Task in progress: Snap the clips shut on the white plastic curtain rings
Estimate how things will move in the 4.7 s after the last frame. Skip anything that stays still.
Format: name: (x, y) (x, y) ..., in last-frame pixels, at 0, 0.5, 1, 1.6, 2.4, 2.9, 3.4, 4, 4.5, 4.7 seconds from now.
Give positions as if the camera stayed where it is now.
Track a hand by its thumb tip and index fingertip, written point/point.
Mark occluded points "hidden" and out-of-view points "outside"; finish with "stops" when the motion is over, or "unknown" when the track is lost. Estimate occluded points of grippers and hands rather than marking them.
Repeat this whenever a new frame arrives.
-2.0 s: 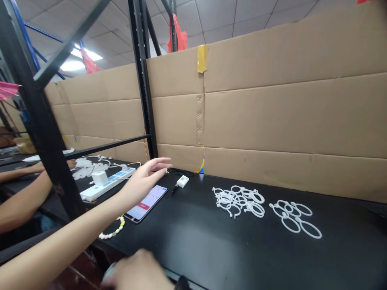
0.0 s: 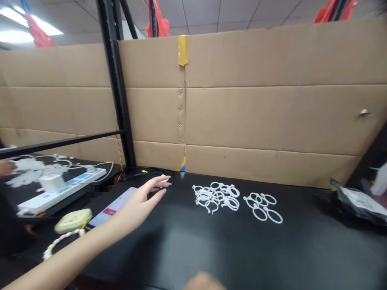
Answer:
white plastic curtain ring: hidden (119, 262) (180, 259) (225, 211) (219, 212) (220, 215) (219, 217) (219, 212) stops
left hand: (167, 188)/(171, 177) (173, 177)/(175, 165) (164, 187)/(167, 179) (219, 217)/(225, 201) (216, 212)/(224, 206) (215, 214)/(223, 209) (215, 216)/(223, 213) (214, 211)/(221, 217) (215, 213)/(225, 209) (216, 213)/(226, 210)

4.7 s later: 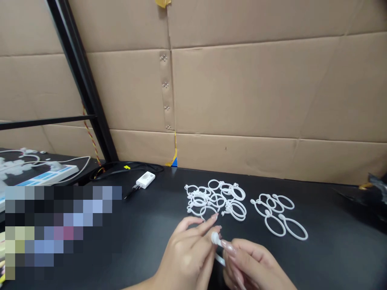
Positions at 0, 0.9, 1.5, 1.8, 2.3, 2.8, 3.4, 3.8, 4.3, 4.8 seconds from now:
white plastic curtain ring: (218, 248) (224, 260) (222, 242) (226, 242) (227, 241) (265, 203) (268, 207) stops
white plastic curtain ring: (238, 212) (238, 212) (238, 212) (238, 212) (238, 212) (238, 212) (240, 216) (240, 214) (240, 213) (242, 230)
left hand: (212, 241)/(229, 236) (213, 247)/(229, 246) (212, 238)/(221, 242) (216, 240)/(227, 240) (218, 242)/(228, 239) (211, 228)/(215, 207) (212, 231)/(219, 213) (213, 232)/(220, 214) (213, 233)/(221, 216) (214, 237)/(221, 217)
right hand: (226, 242)/(242, 280) (226, 251)/outside (228, 235)/(225, 261) (233, 230)/(230, 252) (233, 227)/(231, 244) (260, 201)/(261, 210) (240, 222)/(245, 222) (238, 218)/(247, 222) (240, 208)/(249, 214) (251, 204)/(253, 210)

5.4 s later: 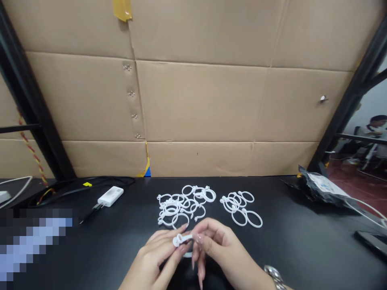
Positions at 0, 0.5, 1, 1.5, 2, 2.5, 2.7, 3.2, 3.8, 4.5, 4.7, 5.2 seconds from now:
white plastic curtain ring: (185, 245) (179, 245) (176, 250) (174, 253) (173, 256) (175, 256) (176, 258) (177, 261) (178, 251) (178, 255) (178, 256) (177, 266)
left hand: (187, 249)/(196, 241) (181, 244)/(190, 243) (172, 243)/(184, 247) (174, 246)/(190, 239) (173, 247)/(191, 245) (174, 248)/(190, 250) (174, 250)/(189, 247) (175, 253)/(190, 250) (175, 246)/(189, 243) (174, 249)/(188, 249) (176, 249)/(189, 250) (180, 254)/(194, 245)
right hand: (195, 233)/(194, 239) (194, 233)/(198, 235) (188, 256)/(187, 261) (186, 259)/outside (188, 250)/(202, 280) (188, 248)/(201, 278) (186, 250)/(202, 283) (184, 253)/(198, 289) (185, 247)/(191, 275) (186, 249)/(195, 278) (186, 251)/(196, 280) unknown

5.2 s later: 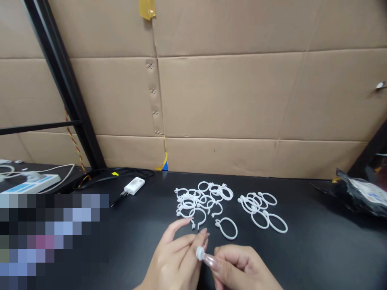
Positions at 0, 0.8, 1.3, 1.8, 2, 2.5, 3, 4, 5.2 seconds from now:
white plastic curtain ring: (204, 258) (203, 241) (231, 202) (247, 208) (245, 210) (240, 214) stops
white plastic curtain ring: (228, 228) (228, 228) (228, 228) (228, 228) (228, 229) (225, 241) (215, 236) (205, 246) (201, 253)
left hand: (202, 247)/(216, 241) (203, 240)/(212, 246) (206, 242)/(215, 228) (202, 242)/(214, 225) (203, 244)/(217, 226) (202, 239)/(211, 223) (205, 243)/(211, 230) (203, 244)/(214, 238) (200, 246)/(215, 244)

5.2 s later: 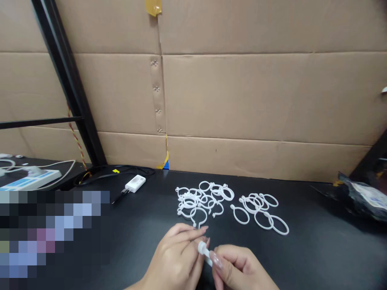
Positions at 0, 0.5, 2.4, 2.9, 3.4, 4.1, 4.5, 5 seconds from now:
white plastic curtain ring: (206, 254) (209, 253) (207, 255) (215, 229) (245, 210) hidden hidden hidden
white plastic curtain ring: (216, 209) (216, 209) (216, 209) (216, 209) (216, 209) (218, 209) (222, 221) (220, 221)
left hand: (203, 246)/(217, 245) (200, 244)/(216, 249) (201, 245)/(216, 243) (207, 240)/(216, 235) (201, 234)/(210, 221) (200, 234)/(212, 222) (198, 235)/(211, 222) (209, 245)/(213, 221)
right hand: (211, 251)/(223, 289) (214, 244)/(224, 285) (208, 249)/outside (224, 224)/(222, 243) (238, 207)/(239, 213) (222, 216)/(218, 212) (222, 222)/(224, 224) (225, 214)/(228, 230)

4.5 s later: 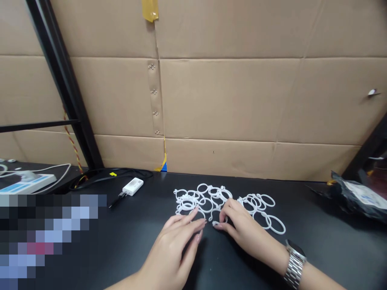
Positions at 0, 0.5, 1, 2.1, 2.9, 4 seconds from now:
white plastic curtain ring: (220, 222) (217, 222) (207, 243) (205, 248) (204, 255) (203, 251)
left hand: (196, 237)/(209, 224) (207, 246)/(211, 222) (203, 241)/(212, 233) (199, 243)/(214, 244) (196, 245)/(208, 255) (197, 242)/(212, 241)
right hand: (220, 223)/(222, 225) (222, 215)/(225, 231) (216, 241)/(223, 279) (212, 241)/(221, 271) (206, 243)/(219, 278) (212, 239)/(222, 271)

